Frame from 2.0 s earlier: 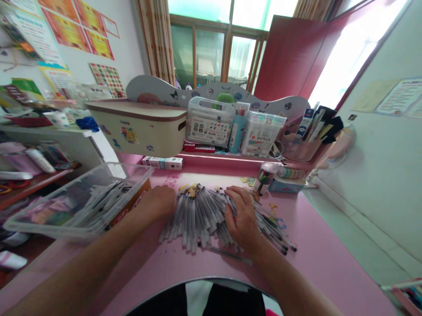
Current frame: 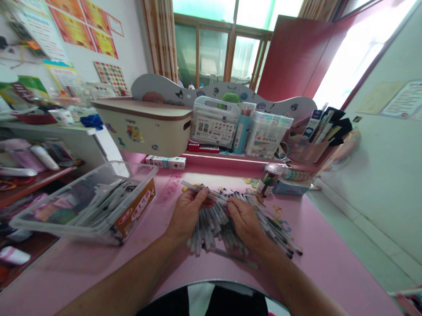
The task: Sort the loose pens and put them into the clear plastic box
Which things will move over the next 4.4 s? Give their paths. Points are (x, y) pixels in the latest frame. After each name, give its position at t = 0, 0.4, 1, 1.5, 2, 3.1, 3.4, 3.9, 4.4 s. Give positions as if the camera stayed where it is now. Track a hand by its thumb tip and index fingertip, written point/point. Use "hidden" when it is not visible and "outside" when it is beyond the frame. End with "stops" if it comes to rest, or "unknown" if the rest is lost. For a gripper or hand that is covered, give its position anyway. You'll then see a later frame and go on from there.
translucent grey gel pen: (205, 193) (207, 233) (197, 227) (192, 226) (194, 234) (196, 226) (191, 233) (212, 192) (208, 193)
left hand: (209, 187)/(210, 192) (226, 210)/(223, 203) (222, 209)/(228, 202) (219, 222)/(227, 207) (219, 230)/(231, 217) (219, 214)/(225, 207) (218, 228)/(225, 206) (216, 197)/(217, 191) (214, 194)/(211, 190)
right hand: (228, 203)/(225, 214) (227, 212)/(220, 192) (220, 216)/(213, 213) (215, 220)/(215, 227) (219, 233)/(220, 240) (209, 237)/(212, 221) (214, 225)/(217, 233) (232, 199)/(231, 187) (227, 201)/(229, 216)

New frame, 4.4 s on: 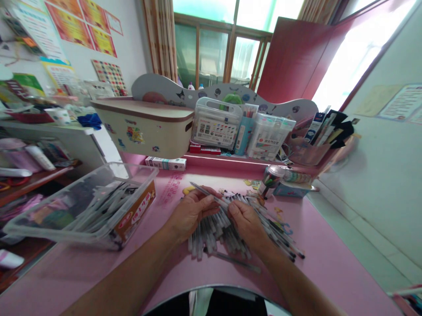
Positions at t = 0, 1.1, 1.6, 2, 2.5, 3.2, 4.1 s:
translucent grey gel pen: (210, 195) (211, 196) (210, 196) (209, 197) (210, 197) (209, 197) (205, 206)
left hand: (216, 197)/(213, 193) (218, 197)/(213, 194) (218, 198)/(214, 195) (217, 198)/(214, 195) (218, 198)/(214, 196) (217, 198)/(214, 196) (207, 194)/(209, 202)
right hand: (228, 203)/(231, 219) (231, 205)/(230, 210) (233, 203)/(230, 203) (232, 203)/(229, 205) (234, 200)/(231, 215) (229, 203)/(232, 208) (232, 219)/(227, 203)

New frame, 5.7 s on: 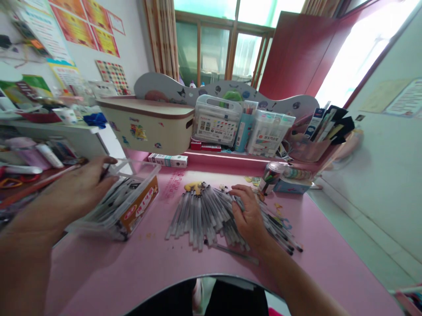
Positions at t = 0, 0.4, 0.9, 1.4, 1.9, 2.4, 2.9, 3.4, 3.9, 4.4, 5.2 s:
translucent grey gel pen: (175, 218) (175, 218) (175, 218) (188, 187) (211, 194) (212, 201) (212, 202) (212, 201) (211, 213) (205, 214) (208, 196)
right hand: (235, 202)/(228, 194) (235, 202)/(226, 197) (233, 204)/(224, 200) (230, 204)/(223, 198) (225, 210)/(217, 208) (223, 209)/(219, 218) (221, 209)/(218, 218) (221, 210)/(217, 220) (233, 198)/(224, 194) (232, 196)/(234, 210) (231, 198)/(231, 210)

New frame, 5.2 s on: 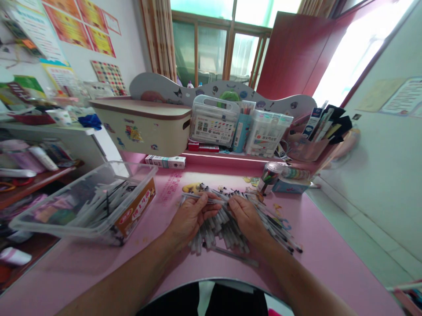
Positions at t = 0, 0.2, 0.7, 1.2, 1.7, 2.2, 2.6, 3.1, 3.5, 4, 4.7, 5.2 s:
translucent grey gel pen: (206, 198) (206, 199) (206, 199) (205, 199) (205, 197) (204, 199) (183, 192) (204, 215) (214, 225) (209, 217) (96, 159) hidden
left hand: (211, 192)/(214, 197) (210, 192)/(213, 197) (211, 193)/(212, 197) (212, 193)/(213, 198) (203, 189)/(206, 194) (210, 192)/(213, 199) (178, 182)/(181, 179) (206, 198)/(209, 203) (216, 208)/(222, 209) (215, 208)/(219, 202) (112, 169)/(116, 161) (159, 186)/(164, 178)
right hand: (229, 200)/(229, 212) (227, 205)/(226, 203) (228, 202)/(227, 213) (227, 202)/(227, 212) (226, 206)/(226, 208) (224, 203)/(227, 211) (237, 194)/(239, 205) (227, 204)/(221, 208) (223, 222)/(212, 217) (233, 205)/(226, 202) (233, 206)/(225, 205) (233, 206)/(225, 206)

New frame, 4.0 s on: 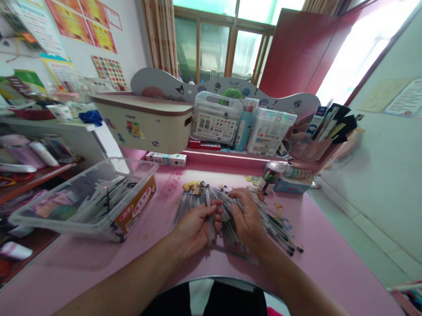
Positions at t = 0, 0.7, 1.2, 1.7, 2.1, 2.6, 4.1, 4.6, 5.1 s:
translucent grey gel pen: (210, 215) (97, 154) hidden hidden hidden hidden hidden hidden hidden
translucent grey gel pen: hidden (177, 217) (177, 217) (177, 219) (176, 216) (206, 193) (207, 231) (207, 220) (207, 199)
left hand: (216, 207)/(220, 200) (113, 165)/(117, 157) (160, 183)/(165, 175) (178, 214)/(181, 208) (179, 214)/(180, 203) (216, 203)/(212, 196) (224, 216)/(229, 220) (220, 209)/(228, 207) (216, 197)/(220, 197)
right hand: (235, 204)/(228, 200) (235, 205)/(227, 203) (234, 205)/(226, 204) (234, 205)/(225, 205) (232, 206)/(225, 205) (223, 208)/(216, 205) (232, 197)/(228, 207) (232, 195)/(237, 214) (234, 196)/(233, 207)

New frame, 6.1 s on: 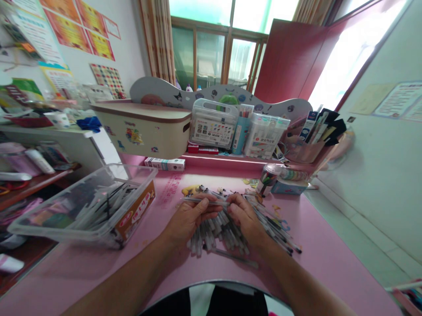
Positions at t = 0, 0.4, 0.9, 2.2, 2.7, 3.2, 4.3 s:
translucent grey gel pen: (205, 201) (206, 202) (206, 201) (200, 206) (216, 225) (202, 219) hidden
left hand: (212, 199)/(215, 200) (213, 200)/(215, 199) (212, 198)/(213, 198) (202, 193)/(203, 202) (213, 207)/(221, 207) (205, 203)/(210, 206) unknown
right hand: (230, 203)/(227, 209) (231, 200)/(229, 214) (227, 202)/(229, 215) (224, 212)/(225, 214) (225, 217)/(215, 209) (228, 212)/(224, 197) (231, 211)/(221, 205)

